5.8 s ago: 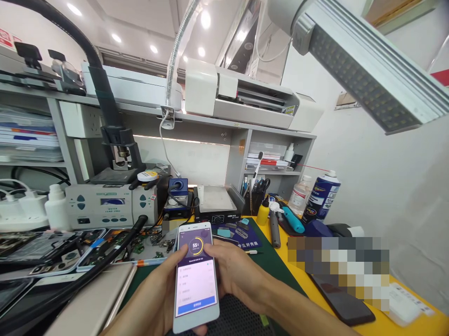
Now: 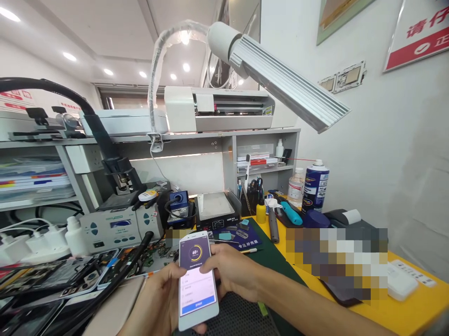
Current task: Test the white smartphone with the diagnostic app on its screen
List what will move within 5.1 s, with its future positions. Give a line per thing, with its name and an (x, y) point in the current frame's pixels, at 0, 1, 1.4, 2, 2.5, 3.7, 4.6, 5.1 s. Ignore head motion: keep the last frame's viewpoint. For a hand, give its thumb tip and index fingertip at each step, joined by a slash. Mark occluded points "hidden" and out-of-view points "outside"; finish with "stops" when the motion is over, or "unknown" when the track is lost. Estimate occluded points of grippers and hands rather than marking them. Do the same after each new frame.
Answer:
left hand: (194, 269)/(204, 261) (194, 258)/(206, 255) (196, 259)/(207, 255) (190, 251)/(208, 254) (194, 250)/(210, 252) (193, 250)/(209, 253) (196, 263)/(206, 259) (195, 268)/(206, 261)
right hand: (202, 274)/(190, 264) (205, 265)/(196, 261) (209, 270)/(198, 261) (206, 243)/(198, 260) (207, 245)/(203, 260) (208, 247)/(198, 261) (207, 256)/(194, 262) (206, 255)/(197, 263)

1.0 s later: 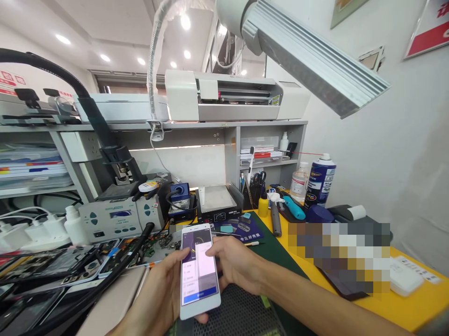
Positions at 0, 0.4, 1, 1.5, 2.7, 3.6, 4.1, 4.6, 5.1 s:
left hand: (197, 250)/(208, 248) (199, 252)/(209, 247) (192, 244)/(211, 246) (196, 243)/(212, 245) (195, 243)/(212, 245) (198, 255)/(208, 251) (197, 260)/(208, 253) (198, 258)/(208, 250) (194, 252)/(207, 247)
right hand: (208, 258)/(198, 253) (212, 263)/(201, 254) (208, 236)/(200, 253) (210, 237)/(205, 252) (211, 240)/(201, 254) (209, 248)/(197, 254) (209, 248)/(199, 255) (209, 250)/(200, 252) (208, 263)/(199, 259)

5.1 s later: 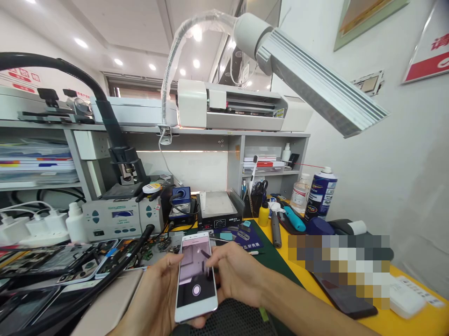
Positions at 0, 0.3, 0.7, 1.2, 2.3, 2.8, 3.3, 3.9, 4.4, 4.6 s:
right hand: (209, 269)/(199, 265) (200, 294)/(193, 268) (202, 288)/(195, 265) (206, 288)/(198, 265) (196, 314)/(193, 267) (198, 307)/(192, 265) (201, 304)/(193, 265) (203, 296)/(196, 263) (208, 285)/(198, 261) (208, 281)/(199, 261)

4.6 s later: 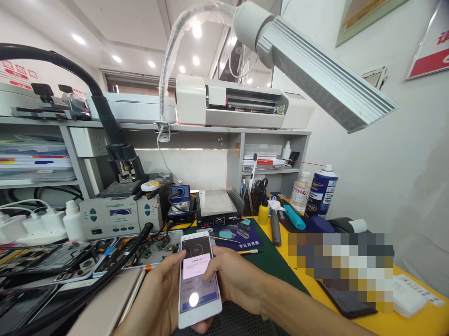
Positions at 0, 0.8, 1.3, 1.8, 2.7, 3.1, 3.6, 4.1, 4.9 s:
left hand: (195, 253)/(210, 255) (197, 254)/(209, 251) (198, 253)/(209, 253) (198, 252)/(207, 246) stops
right hand: (207, 280)/(198, 260) (205, 269)/(201, 259) (203, 257)/(195, 267) (203, 267)/(197, 259) (198, 300)/(193, 261) (196, 303)/(192, 260) (198, 301)/(191, 260) (206, 296)/(194, 260) (205, 295)/(195, 260)

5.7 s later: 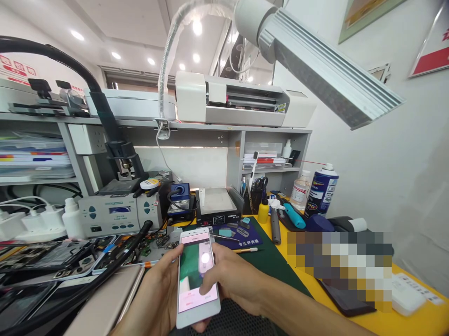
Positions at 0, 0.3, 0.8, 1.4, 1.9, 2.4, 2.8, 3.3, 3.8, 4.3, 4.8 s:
left hand: (195, 248)/(207, 245) (196, 249)/(208, 246) (193, 247)/(206, 246) (196, 248)/(207, 246) (195, 248)/(205, 244) (193, 249)/(207, 251) (196, 249)/(212, 251) (194, 248)/(213, 253) (194, 249)/(212, 253) (195, 250)/(210, 252) (196, 248)/(208, 248)
right hand: (198, 294)/(192, 257) (201, 302)/(193, 257) (203, 300)/(192, 258) (205, 293)/(192, 257) (205, 278)/(193, 254) (207, 285)/(195, 258) (206, 301)/(194, 261) (204, 300)/(192, 258) (203, 279)/(191, 257) (193, 272)/(191, 256) (196, 264)/(192, 254)

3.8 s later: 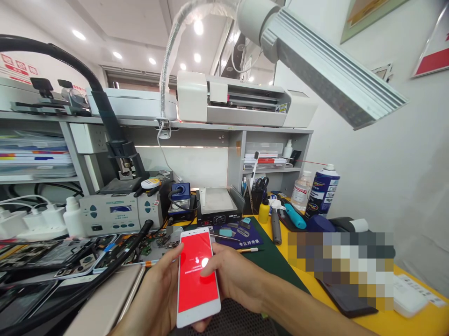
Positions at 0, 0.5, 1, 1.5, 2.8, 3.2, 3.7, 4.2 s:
left hand: (195, 249)/(213, 253) (196, 249)/(211, 251) (197, 248)/(208, 248) (194, 247)/(210, 253) (196, 249)/(214, 256) (196, 247)/(213, 247) (195, 247)/(210, 246) (193, 249)/(206, 239)
right hand: (204, 278)/(191, 257) (194, 271)/(191, 256) (196, 264)/(192, 253) (201, 254)/(192, 253) (195, 263)/(192, 256) (201, 252)/(193, 253) (195, 266)/(190, 253) (185, 269)/(189, 249)

